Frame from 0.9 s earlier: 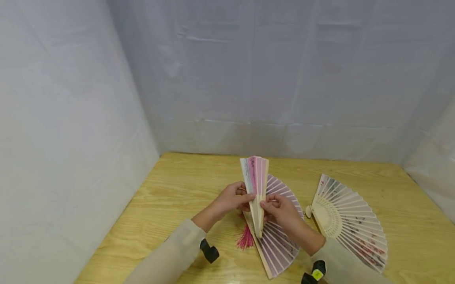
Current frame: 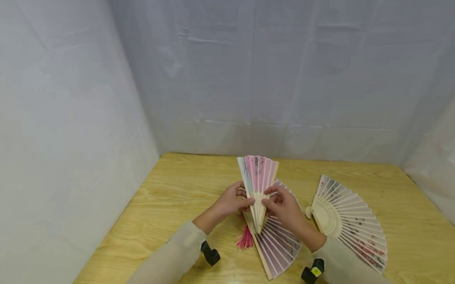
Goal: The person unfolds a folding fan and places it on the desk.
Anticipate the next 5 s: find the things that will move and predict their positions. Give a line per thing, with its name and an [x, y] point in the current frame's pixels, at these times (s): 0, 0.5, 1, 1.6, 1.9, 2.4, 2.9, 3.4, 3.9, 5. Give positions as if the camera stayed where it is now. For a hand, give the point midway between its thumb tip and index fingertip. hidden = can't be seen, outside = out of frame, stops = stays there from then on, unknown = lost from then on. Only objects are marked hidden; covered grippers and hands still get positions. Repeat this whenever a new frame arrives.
pink and white folding fan: [258, 187] [256, 184] [257, 182] [259, 181] [261, 181] [260, 178] [257, 175] [252, 174] [246, 172] [234, 173]
left hand: [247, 193] [241, 190] [242, 191] [240, 190] [240, 189] [237, 188] [232, 184] [227, 181] [220, 177] [201, 173]
right hand: [256, 196] [255, 200] [257, 201] [259, 202] [260, 202] [261, 204] [260, 205] [262, 206] [266, 206] [256, 222]

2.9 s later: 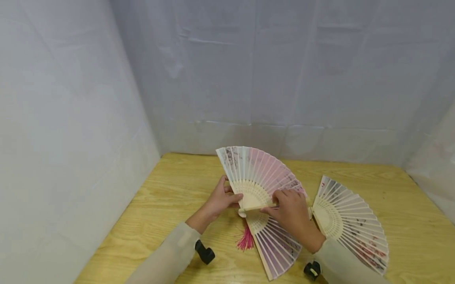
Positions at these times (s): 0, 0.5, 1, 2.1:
pink and white folding fan: [258, 176] [253, 175] [247, 172] [235, 173]
left hand: [233, 185] [227, 181] [220, 177] [202, 174]
right hand: [261, 206] [263, 207] [267, 207] [257, 223]

